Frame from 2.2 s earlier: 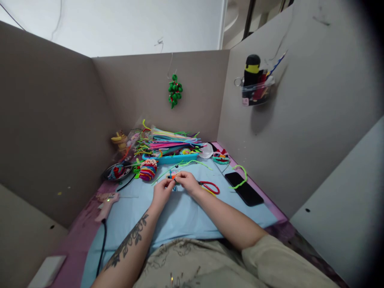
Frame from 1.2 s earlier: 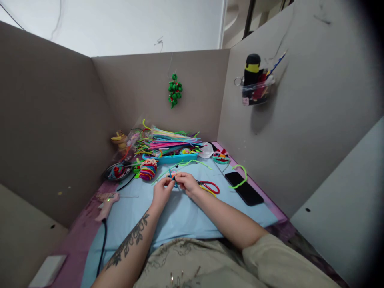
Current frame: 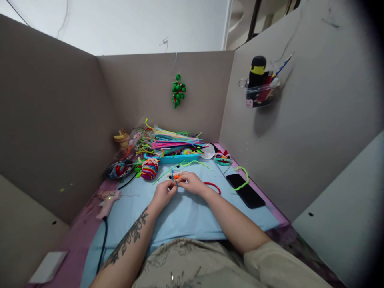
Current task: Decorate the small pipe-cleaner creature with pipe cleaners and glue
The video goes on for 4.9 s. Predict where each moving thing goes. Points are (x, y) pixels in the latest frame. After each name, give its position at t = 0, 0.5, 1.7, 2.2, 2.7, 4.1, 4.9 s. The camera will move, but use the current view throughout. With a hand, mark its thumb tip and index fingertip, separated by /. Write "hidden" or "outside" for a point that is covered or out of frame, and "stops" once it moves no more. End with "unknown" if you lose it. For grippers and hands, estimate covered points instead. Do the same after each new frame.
left hand: (176, 187)/(177, 189) (178, 185)/(178, 185) (175, 182)/(175, 182) (176, 182)/(176, 182) (170, 178)/(172, 183) (176, 184)/(177, 186) (177, 184)/(177, 187)

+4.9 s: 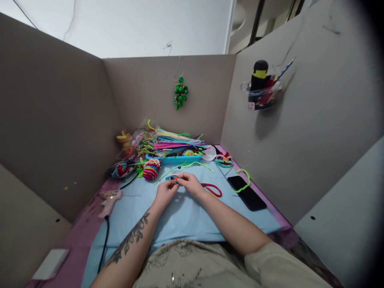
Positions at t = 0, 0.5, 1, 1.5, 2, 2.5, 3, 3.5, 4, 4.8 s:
red and yellow handled scissors: (211, 190) (211, 190) (211, 190) (211, 190) (211, 190) (205, 189) (195, 182) (188, 186) (187, 186) (202, 174)
blue pipe cleaner: (170, 178) (171, 179) (170, 177) (171, 177) (170, 176) (168, 174) (166, 174) (165, 176) (166, 177) (143, 203)
left hand: (179, 185)/(179, 188) (177, 187)/(176, 192) (178, 184)/(178, 184) (179, 184)/(179, 188) (176, 182)/(176, 186) (173, 180)/(174, 183) (168, 179)/(169, 182) (171, 182)/(172, 183) (171, 183)/(173, 184) (166, 177)/(167, 180)
right hand: (177, 180)/(177, 181) (177, 183)/(177, 185) (177, 180)/(178, 182) (178, 181)/(180, 184) (183, 175)/(181, 176) (208, 197)/(209, 190) (191, 188)/(194, 183) (183, 194)/(188, 180) (182, 193)/(188, 184) (202, 177)/(205, 175)

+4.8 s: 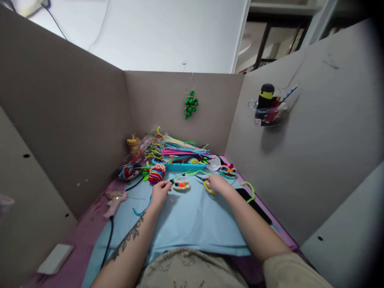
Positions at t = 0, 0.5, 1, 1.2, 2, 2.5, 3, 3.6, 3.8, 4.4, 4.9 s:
red and yellow handled scissors: (207, 183) (214, 191) stops
left hand: (172, 182)/(172, 185) (179, 185)/(179, 188) (183, 189)/(182, 194) (183, 190)/(182, 194) (182, 193)/(182, 198) (182, 196)/(185, 198) (183, 192)/(185, 191) (183, 192)/(184, 187) (182, 191)/(184, 187) (184, 190)/(183, 193) (185, 193)/(184, 194)
right hand: (207, 186)/(209, 184) (181, 184)/(181, 185) (184, 185)/(185, 190) (184, 186)/(184, 190) (184, 191)/(181, 191) (184, 191)/(183, 195) (186, 186)/(186, 189) (183, 186)/(184, 188) (182, 187)/(184, 189) (186, 184)/(184, 186) (185, 186)/(186, 190)

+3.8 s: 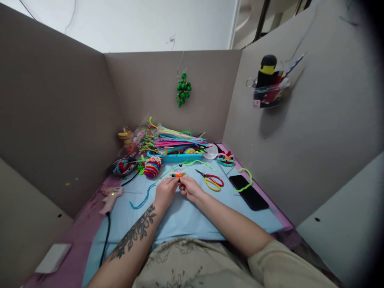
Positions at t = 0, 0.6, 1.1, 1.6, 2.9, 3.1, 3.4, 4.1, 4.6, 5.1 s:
left hand: (178, 183)/(180, 179) (179, 182)/(180, 185) (180, 184)/(180, 186) (181, 187)/(180, 190) (180, 184)/(181, 185) (179, 183)/(180, 186) (180, 183)/(180, 186) (181, 186)/(179, 189) (181, 183)/(182, 184) (179, 180)/(179, 183)

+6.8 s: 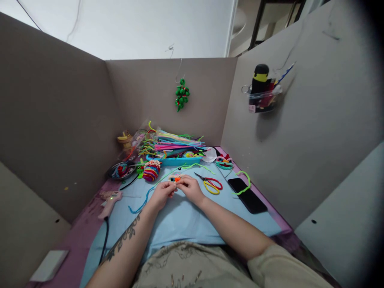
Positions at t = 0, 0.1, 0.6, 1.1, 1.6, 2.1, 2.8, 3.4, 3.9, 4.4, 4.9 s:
left hand: (177, 185)/(176, 189) (177, 185)/(176, 189) (176, 184)/(176, 188) (177, 186)/(177, 190) (175, 182)/(176, 181) (162, 177)/(161, 174) (172, 187)/(174, 176) (171, 186)/(169, 175) stops

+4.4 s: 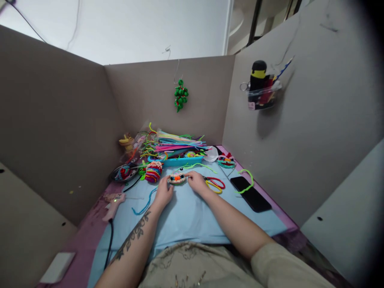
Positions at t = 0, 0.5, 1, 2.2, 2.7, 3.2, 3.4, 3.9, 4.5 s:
left hand: (172, 186)/(171, 176) (171, 187)/(171, 175) (170, 187)/(174, 178) (128, 174)/(131, 173) unknown
right hand: (189, 178)/(183, 176) (187, 183)/(179, 178) (187, 182)/(180, 171) (185, 182)/(179, 173) (185, 183)/(179, 176) (184, 184)/(179, 178) (184, 184)/(179, 178) (186, 181)/(182, 174) (180, 182)/(176, 180)

